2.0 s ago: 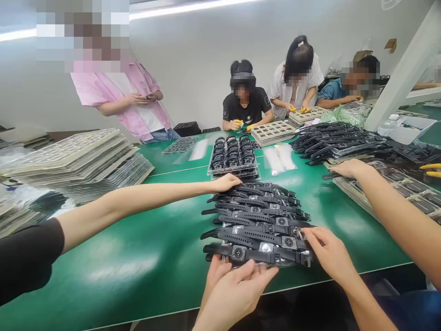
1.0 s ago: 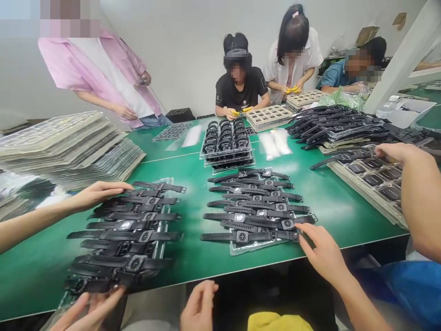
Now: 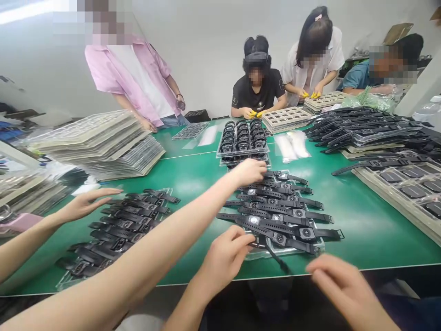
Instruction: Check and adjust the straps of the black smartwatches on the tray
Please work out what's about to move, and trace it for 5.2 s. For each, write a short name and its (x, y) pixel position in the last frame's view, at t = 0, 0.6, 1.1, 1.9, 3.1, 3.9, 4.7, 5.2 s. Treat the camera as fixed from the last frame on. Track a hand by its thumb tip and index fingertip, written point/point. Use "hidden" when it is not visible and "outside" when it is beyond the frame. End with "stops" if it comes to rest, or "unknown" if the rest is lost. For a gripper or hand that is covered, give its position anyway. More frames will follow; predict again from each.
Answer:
black smartwatch: (260, 243) (272, 245) (247, 213) (261, 193) (262, 196) (254, 201) (258, 198) (260, 201)
left hand: (247, 243)/(259, 242) (273, 258)/(279, 231) (251, 172)/(250, 185) (258, 196)/(261, 189) (263, 199)/(264, 191) (241, 181)/(252, 181) (260, 191)/(263, 187) (262, 191)/(267, 197)
right hand: (309, 274)/(305, 278) (285, 251)/(275, 236) (264, 223)/(256, 218) (265, 176)/(268, 194) (263, 181)/(269, 198) (263, 198)/(257, 183) (262, 194)/(256, 195) (264, 189)/(256, 188)

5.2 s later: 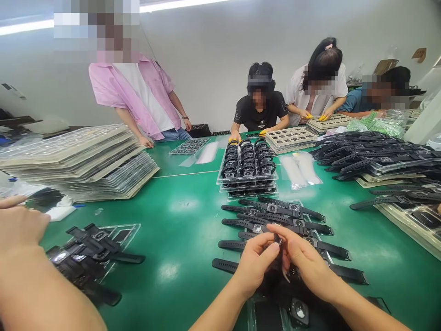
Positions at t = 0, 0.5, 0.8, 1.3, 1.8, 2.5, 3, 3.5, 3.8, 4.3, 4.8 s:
black smartwatch: (278, 256) (283, 270) (284, 268) (282, 265) (283, 263) (281, 249) (284, 250) (282, 254) (279, 254) (279, 247) (280, 246)
left hand: (281, 244)/(286, 247) (288, 246)/(293, 260) (286, 247)/(294, 259) (282, 244)/(290, 263) (282, 247)/(290, 265) (281, 251)/(282, 237) (283, 255)/(289, 254) (281, 243)/(276, 243) (277, 241)/(272, 240) (283, 249)/(277, 241) (284, 249)/(275, 236)

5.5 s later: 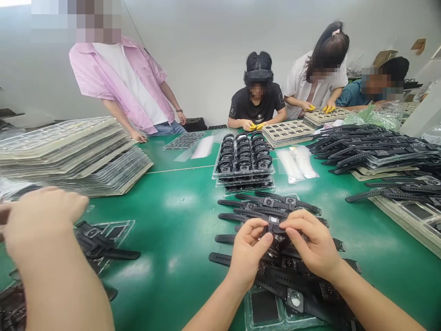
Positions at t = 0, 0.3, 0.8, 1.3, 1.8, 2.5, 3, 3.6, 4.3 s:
black smartwatch: (276, 236) (276, 237) (274, 236) (272, 238) (274, 240) (271, 240) (265, 262) (266, 255) (263, 260)
left hand: (274, 234)/(267, 226) (273, 234)/(266, 226) (278, 238)/(274, 229) (278, 241)/(274, 230) (278, 240)/(276, 228) (276, 247)/(275, 231) (273, 268)/(275, 252) (272, 264)/(271, 248) (271, 266)/(273, 252)
right hand: (288, 230)/(278, 229) (287, 229)/(277, 228) (283, 230)/(276, 230) (281, 233)/(275, 233) (282, 232)/(277, 234) (280, 235)/(274, 235) (278, 258)/(269, 258) (280, 252)/(273, 251) (281, 256)/(269, 260)

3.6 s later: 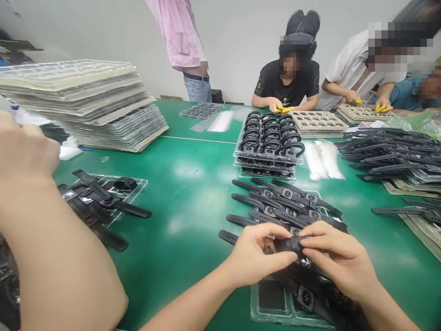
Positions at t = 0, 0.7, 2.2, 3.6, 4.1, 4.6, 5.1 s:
left hand: (296, 260)/(294, 242) (294, 261)/(296, 247) (301, 266)/(298, 245) (298, 264)/(300, 249) (297, 256)/(293, 239) (279, 232)/(282, 231) (275, 229)/(286, 230)
right hand: (305, 249)/(299, 247) (304, 253)/(294, 255) (304, 247)/(309, 246) (300, 247)/(304, 251) (311, 230)/(302, 235) (314, 224)/(293, 228) (308, 230)/(291, 228)

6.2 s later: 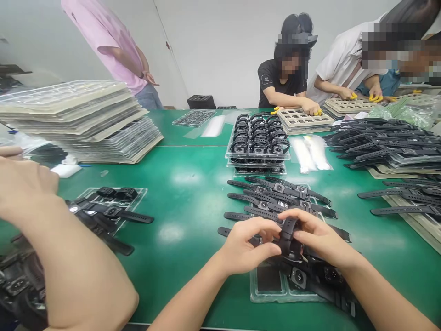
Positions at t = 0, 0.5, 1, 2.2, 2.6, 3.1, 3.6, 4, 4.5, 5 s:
black smartwatch: (287, 237) (289, 248) (288, 255) (283, 250) (290, 250) (288, 244) (267, 281) stops
black smartwatch: (298, 277) (298, 277) (298, 277) (298, 277) (298, 277) (298, 277) (298, 278) (298, 280) (303, 261) (273, 212)
left hand: (283, 250)/(282, 236) (280, 243)/(286, 240) (285, 245)/(278, 251) (274, 245)/(273, 261) (279, 249)/(282, 255) (271, 238)/(273, 249) (266, 227)/(271, 232) (266, 227)/(271, 236) (286, 251)/(292, 233) (277, 202)/(280, 189)
right hand: (288, 233)/(278, 219) (285, 246)/(281, 240) (285, 246)/(279, 243) (276, 238)/(278, 248) (281, 247)/(273, 245) (284, 245)/(276, 241) (264, 289)/(255, 283) (317, 289)/(311, 276) (326, 254)/(314, 248) (276, 214)/(272, 184)

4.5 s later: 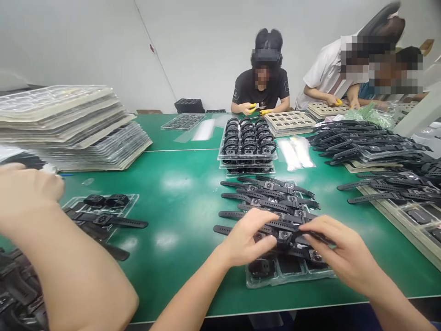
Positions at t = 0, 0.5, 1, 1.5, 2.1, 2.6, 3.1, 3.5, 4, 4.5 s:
black smartwatch: (289, 245) (263, 205) (253, 210) (260, 212) (265, 214) (271, 215) (276, 212) (271, 212) stops
left hand: (275, 238)/(280, 222) (266, 196)/(268, 185) (252, 189)/(247, 187) (245, 186)/(245, 187) (262, 202)/(262, 194) (266, 207)/(272, 203) (273, 214)/(274, 213) (266, 206)/(272, 204) (268, 206)/(277, 205) (268, 205)/(276, 204)
right hand: (308, 236)/(298, 233) (265, 207)/(261, 181) (261, 210)/(258, 191) (273, 207)/(266, 207) (273, 208)/(267, 199) (273, 204)/(269, 204) (278, 197)/(285, 213) (284, 202)/(273, 212) (277, 204)/(271, 219) (277, 208)/(273, 203)

